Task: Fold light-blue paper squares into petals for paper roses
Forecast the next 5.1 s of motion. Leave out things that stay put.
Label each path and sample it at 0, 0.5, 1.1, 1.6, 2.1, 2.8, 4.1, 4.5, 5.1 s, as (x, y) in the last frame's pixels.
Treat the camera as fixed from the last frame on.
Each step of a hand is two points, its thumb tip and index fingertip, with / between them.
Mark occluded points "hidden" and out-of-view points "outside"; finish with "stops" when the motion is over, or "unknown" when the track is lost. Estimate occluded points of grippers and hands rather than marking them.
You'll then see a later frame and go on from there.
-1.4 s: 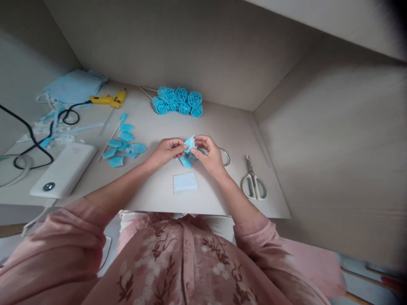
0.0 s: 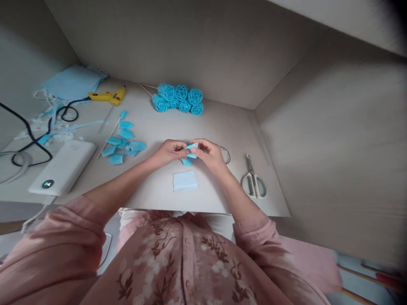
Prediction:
light-blue paper square (petal): (192, 150) (190, 151) (189, 150) (188, 146) (190, 147) (191, 146) (197, 145) (193, 148) (196, 142)
left hand: (193, 152)/(185, 156) (192, 151)/(184, 155) (191, 149)/(184, 153) (190, 146)/(184, 150) (190, 148)/(185, 152) (190, 147)/(185, 153) (190, 141)/(189, 149) (193, 149)/(186, 153) (189, 146)/(186, 149)
right hand: (191, 148)/(190, 145) (194, 148)/(186, 147) (195, 148)/(185, 144) (197, 141)/(194, 147) (193, 145)/(196, 148) (195, 146)/(197, 138) (200, 141)/(199, 134) (194, 145)/(194, 137) (207, 136)/(201, 133)

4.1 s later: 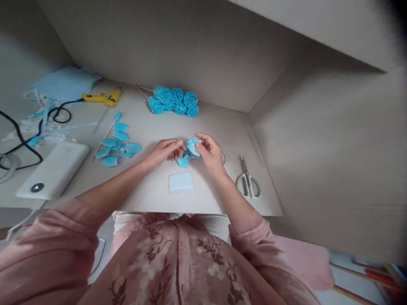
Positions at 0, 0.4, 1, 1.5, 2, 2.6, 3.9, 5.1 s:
light-blue paper square (petal): (193, 147) (190, 150) (192, 143) (197, 147) (187, 153) (185, 154) (187, 149) (188, 150)
right hand: (196, 142)/(195, 136) (190, 147)/(190, 139) (203, 137)/(197, 135) (196, 142)/(197, 136) (188, 148)/(188, 144) (191, 147)/(189, 144) (193, 144)/(193, 147) (190, 146)/(190, 150)

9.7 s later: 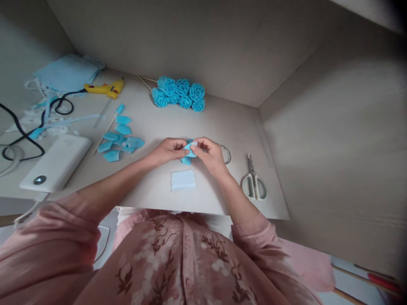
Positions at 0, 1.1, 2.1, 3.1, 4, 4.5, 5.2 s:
left hand: (191, 153)/(184, 155) (192, 147)/(184, 151) stops

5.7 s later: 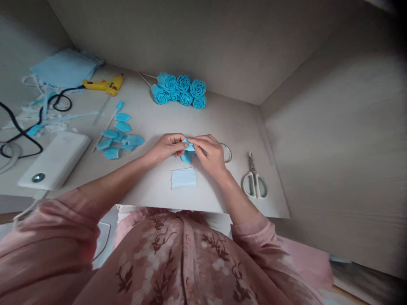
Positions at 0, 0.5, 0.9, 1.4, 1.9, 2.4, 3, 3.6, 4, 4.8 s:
light-blue paper square (petal): (188, 145) (188, 142) (190, 143) (189, 143) (189, 144) (185, 136) (186, 137) (191, 143) (191, 146) (187, 148)
small piece of white tape: hidden hidden hidden hidden hidden hidden (252, 158) (237, 157) (199, 144) (189, 148)
left hand: (190, 145)/(184, 148) (190, 144)/(184, 147) (192, 145)/(185, 148) (190, 142)/(186, 144) (189, 144)/(185, 145) (182, 136)/(181, 136) (183, 136)/(183, 136) (190, 143)/(185, 144) (191, 145)/(186, 147) (191, 146)/(186, 149)
right hand: (196, 144)/(186, 142) (191, 144)/(190, 131) (194, 142)/(192, 131) (194, 143)/(192, 131) (193, 143)/(191, 132) (267, 137)/(262, 132) (256, 163)/(252, 161) (241, 158)/(236, 156) (204, 145)/(199, 147) (196, 148)/(189, 148)

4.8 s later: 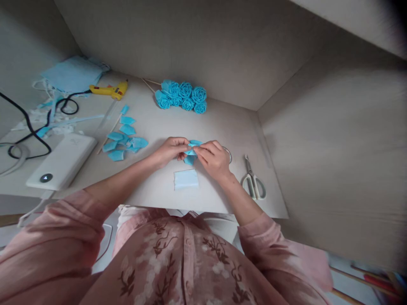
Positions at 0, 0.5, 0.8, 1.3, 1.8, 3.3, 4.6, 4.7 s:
light-blue paper square (petal): (190, 150) (195, 152) (195, 152) (195, 146) (196, 149) (198, 148) (194, 144) (193, 140)
right hand: (198, 151)/(192, 150) (202, 148)/(197, 139) (197, 152)/(196, 138) (198, 151)/(197, 136) (200, 149)/(199, 135) (201, 148)/(201, 136) (252, 135)/(248, 128) (257, 144)/(253, 140)

